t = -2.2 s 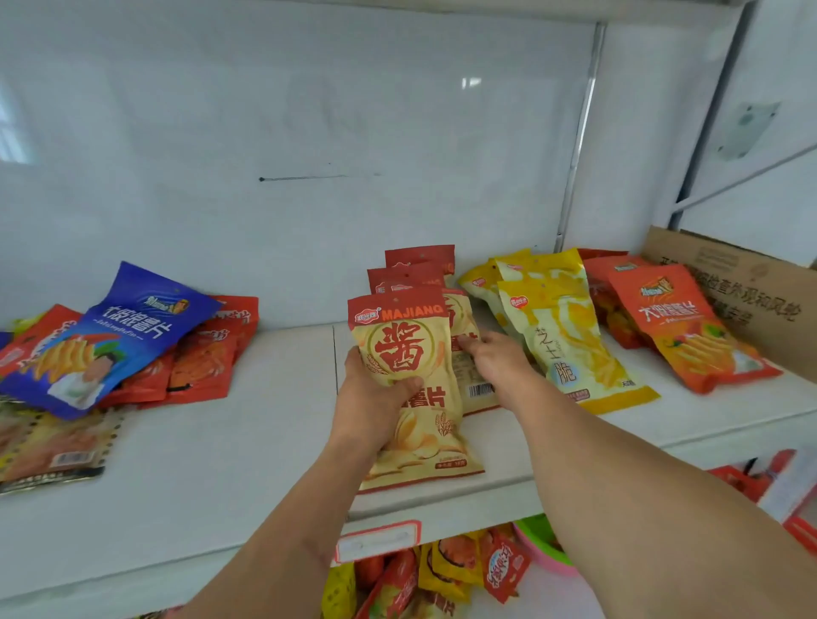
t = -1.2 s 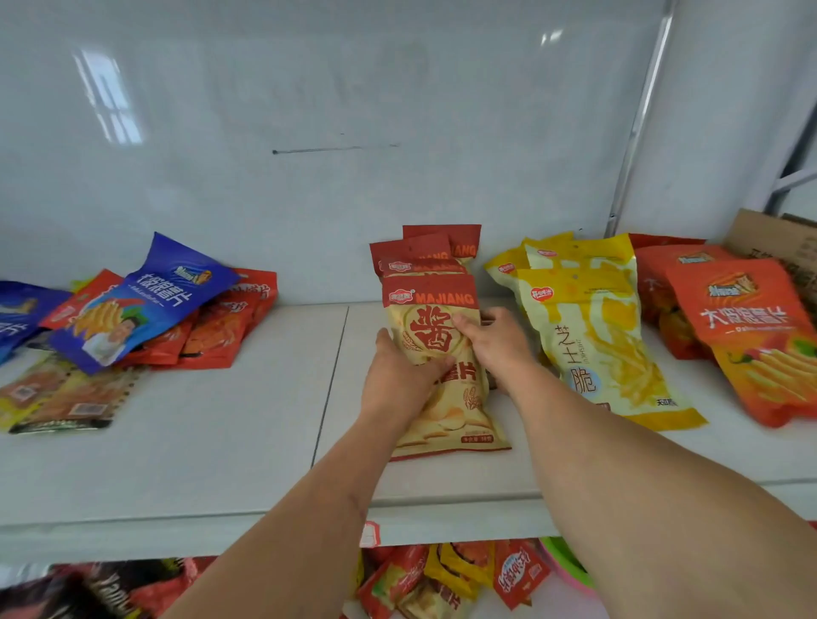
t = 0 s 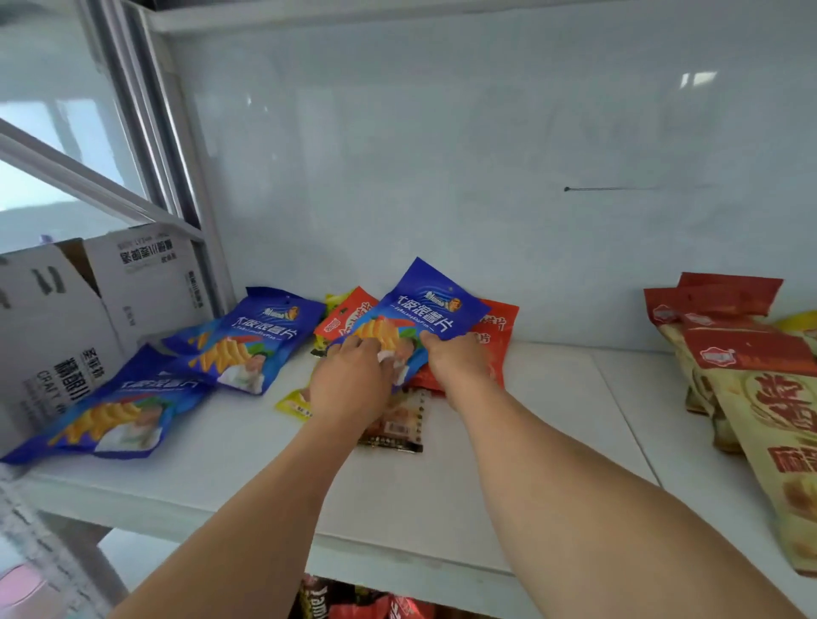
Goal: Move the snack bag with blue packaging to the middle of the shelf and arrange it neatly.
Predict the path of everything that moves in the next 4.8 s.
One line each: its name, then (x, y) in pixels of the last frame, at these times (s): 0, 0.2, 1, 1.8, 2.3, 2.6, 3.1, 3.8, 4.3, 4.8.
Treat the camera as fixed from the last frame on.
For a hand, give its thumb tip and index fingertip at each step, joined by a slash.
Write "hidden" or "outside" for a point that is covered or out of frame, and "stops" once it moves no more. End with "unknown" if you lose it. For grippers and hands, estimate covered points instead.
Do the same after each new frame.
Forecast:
blue potato chip bag: (411, 319) (411, 322) (372, 324) (381, 312) (493, 336) (575, 347) (592, 316) (580, 310) stops
blue potato chip bag: (253, 340) (253, 340) (278, 345) (281, 347) (408, 385) (487, 410) (566, 411) (583, 391) (578, 390) (576, 386)
left hand: (385, 351)/(374, 348) (365, 331)/(356, 325) (261, 329)/(219, 315) (255, 327)/(241, 325) (379, 378)/(379, 365) (472, 398)/(467, 382) (552, 388)/(548, 372) (587, 369)/(550, 365) (579, 369)/(539, 359) (457, 350)/(446, 347)
right hand: (425, 329)/(438, 340) (409, 320)/(430, 332) (358, 320)/(363, 325) (363, 307)/(363, 316) (485, 335)/(488, 336) (583, 349)/(577, 352) (612, 331)/(605, 342) (589, 337)/(596, 336) (583, 338)/(605, 338) (523, 320)/(550, 298)

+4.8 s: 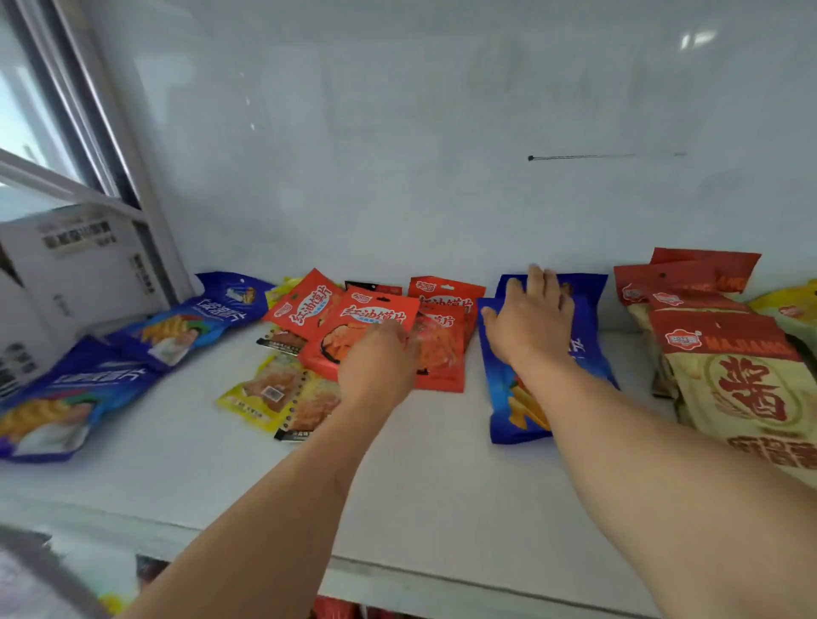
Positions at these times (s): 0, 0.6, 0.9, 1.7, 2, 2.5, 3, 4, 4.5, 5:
blue potato chip bag: (543, 370) (543, 290) stops
blue potato chip bag: (198, 319) (198, 319) (235, 320) (257, 332) (243, 314) (284, 307) (479, 329) (569, 361) (557, 323) (557, 323)
blue potato chip bag: (70, 398) (70, 398) (101, 412) (137, 420) (127, 429) (109, 464) (267, 498) (519, 478) (567, 456) (578, 435)
left hand: (411, 337)/(403, 333) (160, 338)/(155, 344) (135, 367)/(86, 347) (130, 378)/(80, 369) (110, 393)/(85, 378) (92, 420)/(86, 401) (260, 449)/(221, 415) (513, 427)/(468, 383) (554, 407)/(488, 362) (558, 396)/(502, 355)
right hand: (486, 303)/(516, 278) (221, 320)/(243, 323) (192, 310)/(215, 325) (208, 331)/(223, 329) (179, 327)/(184, 332) (231, 314)/(224, 335) (471, 344)/(471, 383) (602, 370)/(602, 386) (576, 369)/(596, 380) (581, 368)/(602, 369)

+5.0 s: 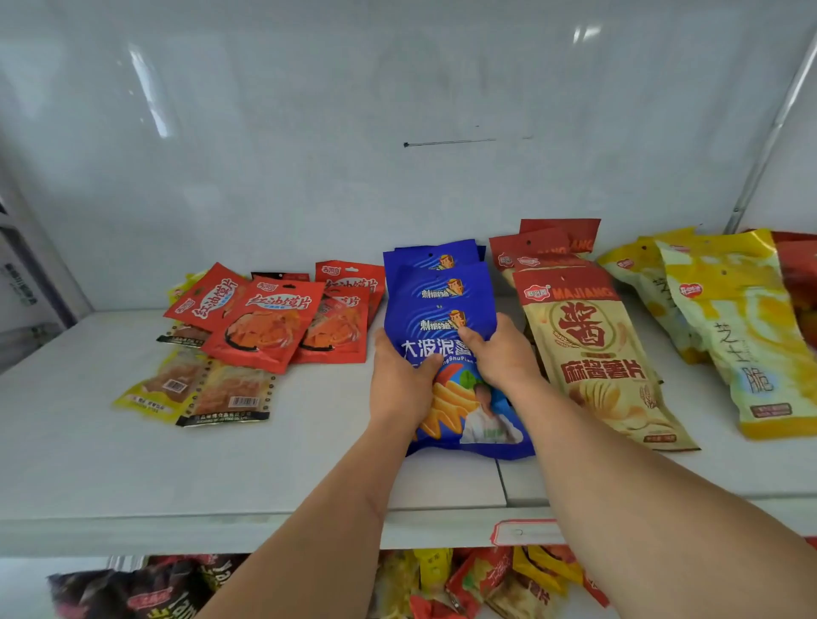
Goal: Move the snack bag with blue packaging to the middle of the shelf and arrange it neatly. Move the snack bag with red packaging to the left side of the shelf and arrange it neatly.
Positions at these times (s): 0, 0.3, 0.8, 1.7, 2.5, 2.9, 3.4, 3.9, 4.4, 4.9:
red snack packet: (350, 279) (350, 279) (350, 279) (350, 279) (276, 291) (298, 282) (293, 253) (310, 269) (332, 303) (314, 281)
red snack packet: (334, 324) (334, 324) (334, 324) (334, 324) (246, 335) (246, 323) (230, 302) (207, 309) (205, 310) (276, 320)
left hand: (437, 351)/(392, 322) (434, 339)/(379, 320) (314, 326)/(305, 303) (226, 344)/(222, 317) (209, 327)/(190, 312) (233, 310)/(227, 289) (237, 309)/(226, 293) (232, 321)/(230, 302) (235, 325)/(233, 315) (291, 326)/(281, 316)
right hand: (460, 326)/(481, 326) (458, 307)/(496, 297) (302, 277)/(340, 268) (255, 318)/(287, 319) (261, 316)/(269, 310) (285, 309)/(284, 304) (274, 288)/(275, 283) (298, 270)/(299, 274) (331, 298)/(339, 302) (346, 269)/(338, 308)

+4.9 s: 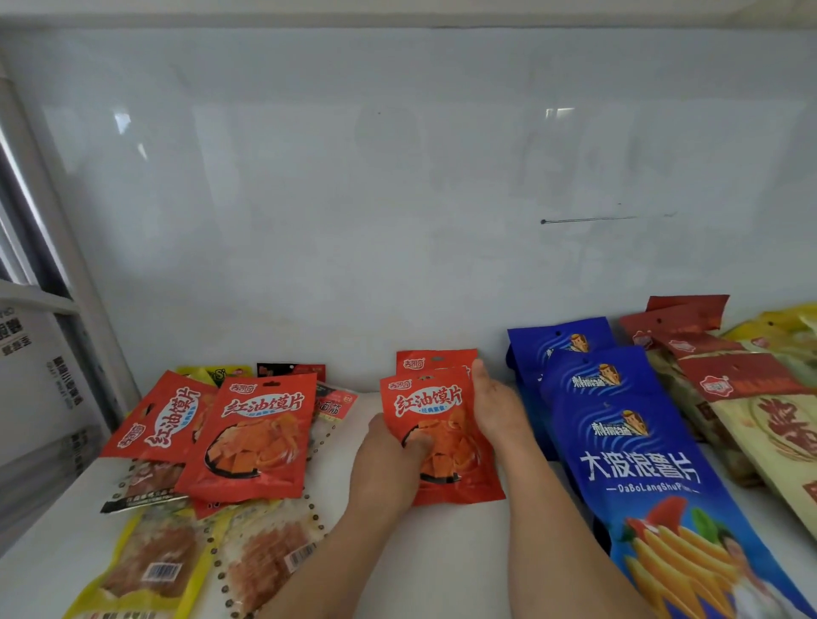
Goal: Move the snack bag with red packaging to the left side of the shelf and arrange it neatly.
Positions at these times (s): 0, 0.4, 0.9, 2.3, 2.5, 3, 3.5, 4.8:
red snack packet: (438, 434) (445, 439) (431, 442) (403, 412) stops
red snack packet: (251, 437) (251, 437) (251, 437) (282, 432) (289, 433) (326, 424) (451, 458) (452, 414)
red snack packet: (166, 419) (166, 419) (166, 419) (175, 389) (191, 386) (201, 375) (274, 422) (463, 515)
left hand: (424, 430)/(406, 417) (434, 434)/(407, 432) (355, 403)/(321, 392) (159, 377)/(174, 376) (201, 392)/(213, 393) (223, 382)/(224, 379) (271, 407)/(271, 395) (450, 504)/(395, 468)
right hand: (475, 357)/(457, 400) (458, 384)/(466, 394) (403, 366)/(423, 359) (249, 436)/(301, 420) (262, 435)/(303, 424) (305, 433)/(338, 410) (426, 474)/(458, 427) (468, 446)/(489, 436)

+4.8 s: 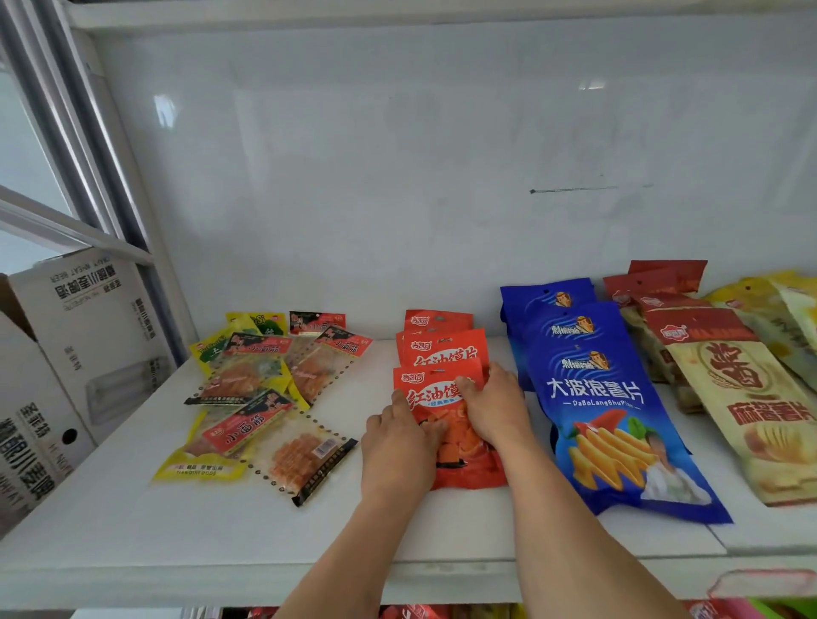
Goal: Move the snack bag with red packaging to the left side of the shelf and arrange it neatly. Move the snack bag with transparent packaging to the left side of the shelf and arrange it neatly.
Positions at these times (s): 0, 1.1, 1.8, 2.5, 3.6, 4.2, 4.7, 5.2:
transparent snack packet with red-black header: (324, 362) (324, 362) (267, 353) (273, 346) (350, 323) (358, 342) (352, 324) (352, 324)
transparent snack packet with red-black header: (315, 328) (315, 328) (315, 328) (315, 328) (303, 338) (302, 337) (341, 366) (321, 353)
left hand: (438, 410)/(397, 387) (234, 382)/(211, 379) (210, 367)/(186, 363) (248, 369)/(237, 354) (275, 354)/(276, 344) (284, 357)/(275, 364) (319, 376)/(308, 383) (251, 354)/(242, 345)
right hand: (457, 374)/(477, 371) (294, 382)/(332, 369) (277, 362)/(295, 359) (297, 354)/(291, 356) (349, 324)/(350, 331) (367, 336)/(369, 354) (357, 335)/(362, 360) (303, 350)/(324, 341)

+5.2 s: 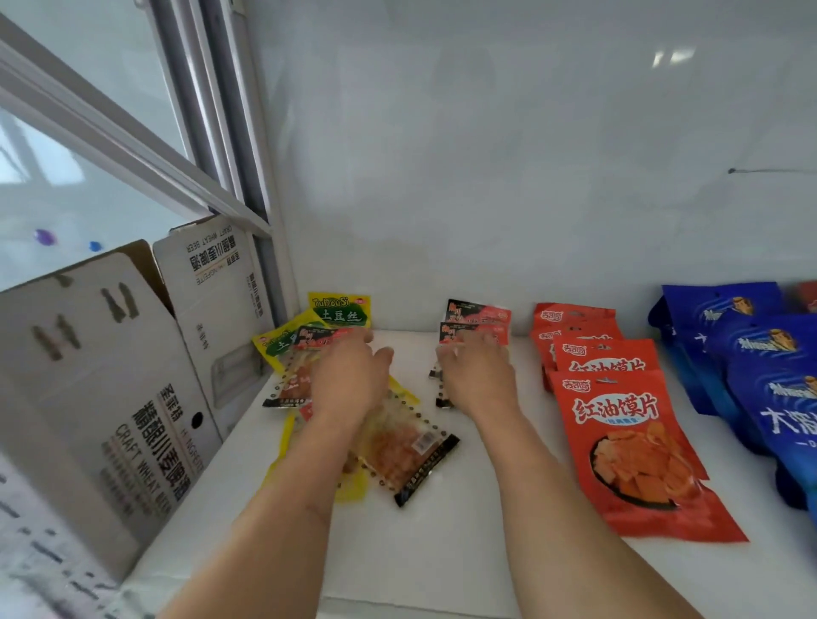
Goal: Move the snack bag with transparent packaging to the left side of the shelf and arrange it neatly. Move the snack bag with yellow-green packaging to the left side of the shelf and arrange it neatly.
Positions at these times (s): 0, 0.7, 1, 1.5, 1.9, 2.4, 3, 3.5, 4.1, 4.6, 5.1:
transparent snack packet with red-black header: (393, 440) (362, 457) (381, 467) (434, 445) (493, 418) (487, 436) (480, 364) stops
transparent snack packet with red-black header: (303, 368) (292, 370) (295, 349) (319, 338) (374, 351) (439, 375) (480, 431) (479, 434) (494, 431) stops
yellow-green snack packet: (288, 343) (288, 343) (288, 343) (288, 343) (288, 343) (288, 343) (288, 343) (288, 343) (288, 343) (316, 341) (336, 343)
left hand: (387, 346)/(370, 334) (330, 386)/(289, 365) (326, 380)/(311, 371) (341, 349)/(332, 356) (388, 353)/(375, 360) (425, 382)/(419, 384) (458, 439)/(429, 412) (474, 450)/(434, 449) (342, 369)/(328, 356) (320, 342)/(300, 343) (321, 327)/(312, 342)
right hand: (442, 345)/(456, 335) (362, 419)/(421, 386) (392, 424)/(423, 411) (455, 392)/(458, 400) (521, 378)/(529, 380) (527, 364)/(512, 395) (506, 349)/(514, 366) (493, 389)/(520, 375) (388, 362)/(411, 335) (341, 361)/(382, 355) (361, 318)/(377, 338)

